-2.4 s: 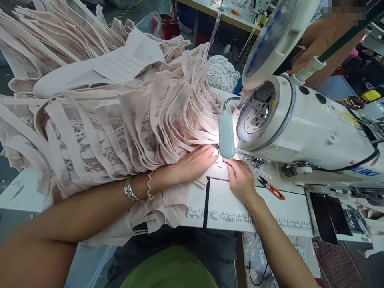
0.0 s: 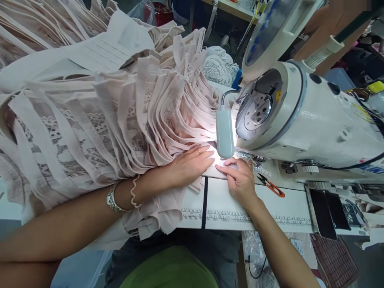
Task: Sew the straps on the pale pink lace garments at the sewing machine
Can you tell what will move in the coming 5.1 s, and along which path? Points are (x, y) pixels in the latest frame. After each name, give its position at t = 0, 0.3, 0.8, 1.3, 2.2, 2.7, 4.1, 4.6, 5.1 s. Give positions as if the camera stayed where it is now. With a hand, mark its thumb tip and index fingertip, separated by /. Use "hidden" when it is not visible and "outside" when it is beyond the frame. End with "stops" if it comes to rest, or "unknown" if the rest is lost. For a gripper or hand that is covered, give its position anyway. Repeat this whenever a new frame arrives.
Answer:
pale pink lace garment: (196, 184) (195, 183) (196, 180) (198, 177) (186, 190) (196, 173) stops
left hand: (205, 163)/(208, 167) (205, 162)/(210, 166) (209, 159)/(219, 159) (212, 150)/(218, 149) (202, 155)/(204, 163) (208, 148)/(219, 141) (210, 149)/(212, 148) (209, 149)/(210, 148) (209, 149)/(212, 146)
right hand: (230, 168)/(217, 167) (231, 167)/(217, 167) (231, 167)/(217, 164) (230, 164)/(217, 157) (229, 158)/(222, 151) (231, 161)/(220, 160) (233, 165)/(219, 154) stops

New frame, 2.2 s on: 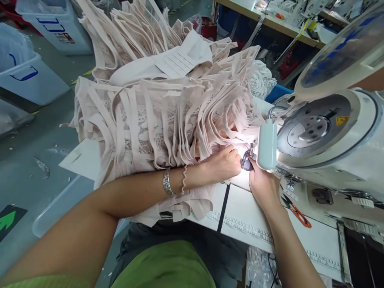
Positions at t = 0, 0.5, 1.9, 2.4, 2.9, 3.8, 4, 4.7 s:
pale pink lace garment: (207, 190) (219, 176) (222, 178) (222, 178) (221, 178) (222, 178) (224, 164) hidden
left hand: (231, 161)/(230, 168) (238, 155)/(249, 151) (239, 157)/(240, 156) (238, 156)/(237, 156) (239, 156)/(241, 154) (235, 156)/(238, 156) (239, 146)/(239, 149) (218, 186)/(216, 188)
right hand: (256, 170)/(249, 161) (257, 173)/(245, 169) (257, 178)/(244, 164) (256, 178)/(244, 164) (255, 178)/(243, 164) (252, 174)/(243, 164) (247, 169)/(243, 163) (238, 176)/(235, 177)

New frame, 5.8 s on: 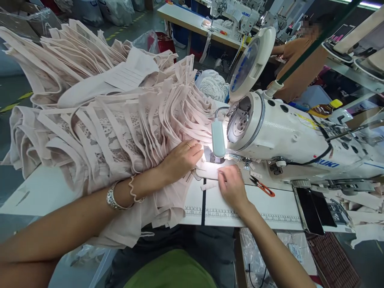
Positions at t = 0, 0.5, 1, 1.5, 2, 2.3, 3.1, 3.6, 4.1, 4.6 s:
pale pink lace garment: (187, 174) (191, 153) (188, 147) (194, 169) (187, 159) (188, 158) (188, 159) (189, 163) (188, 162) (186, 164)
left hand: (198, 154)/(198, 159) (180, 165)/(190, 162) (202, 162)/(201, 164) (215, 183)/(221, 176) (204, 168)/(205, 169) (204, 167)/(207, 167) (203, 170)/(209, 168) (205, 176)/(216, 171) (207, 177)/(214, 169) (205, 169)/(205, 175)
right hand: (220, 174)/(214, 170) (210, 184)/(205, 177) (231, 171)/(226, 171) (225, 160)/(219, 156) unknown

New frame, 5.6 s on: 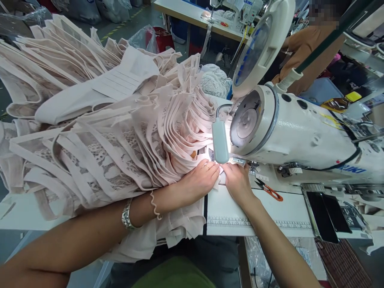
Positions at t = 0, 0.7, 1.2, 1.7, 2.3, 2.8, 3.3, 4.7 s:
pale pink lace garment: (189, 164) (189, 163) (189, 156) (189, 150) (186, 151) (188, 154) (189, 154) (205, 174)
left hand: (213, 174)/(216, 173) (214, 172)/(215, 170) (205, 165)/(205, 171) (206, 161)/(210, 164) (207, 164)/(209, 169) (209, 170)/(211, 174) (209, 169)/(208, 174) (206, 165)/(214, 167)
right hand: (227, 169)/(216, 161) (227, 168)/(218, 169) (230, 168)/(218, 163) (226, 169)/(216, 164) (226, 170)/(215, 164) (219, 172)/(218, 174) (224, 169)/(221, 173) (229, 173)/(215, 170)

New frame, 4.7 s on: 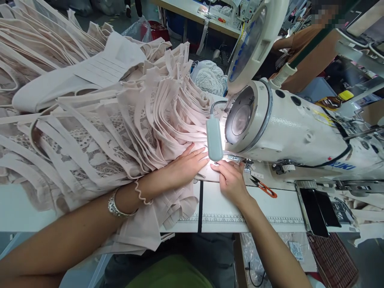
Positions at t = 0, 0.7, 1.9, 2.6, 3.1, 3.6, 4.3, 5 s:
pale pink lace garment: (201, 172) (207, 172) (192, 183) (204, 174) (208, 174) (207, 174) hidden hidden
pale pink lace garment: hidden hidden hidden hidden hidden hidden (187, 147) (187, 158)
left hand: (202, 163)/(209, 165) (199, 163)/(199, 168) unknown
right hand: (224, 171)/(211, 168) (225, 168)/(211, 160) (227, 165)/(217, 159) (226, 169)/(214, 159) (226, 168)/(214, 160) (224, 167)/(214, 160) (246, 167)/(241, 165) (234, 169)/(226, 169)

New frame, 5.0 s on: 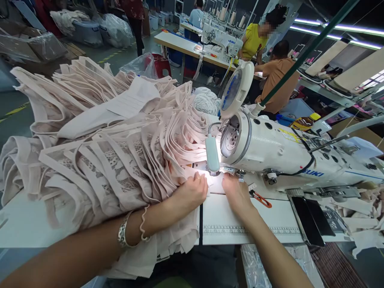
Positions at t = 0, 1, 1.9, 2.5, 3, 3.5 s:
pale pink lace garment: (187, 171) (187, 173) (181, 178) (182, 176) stops
left hand: (200, 186)/(203, 185) (199, 186)/(208, 184) (205, 184)/(205, 188) (206, 183)/(209, 182) (207, 183)/(209, 181) (206, 180)/(209, 179)
right hand: (230, 180)/(223, 180) (216, 178)/(214, 182) (217, 180)/(209, 173) (221, 181)/(210, 172) (221, 180)/(210, 172) (220, 179)/(210, 176)

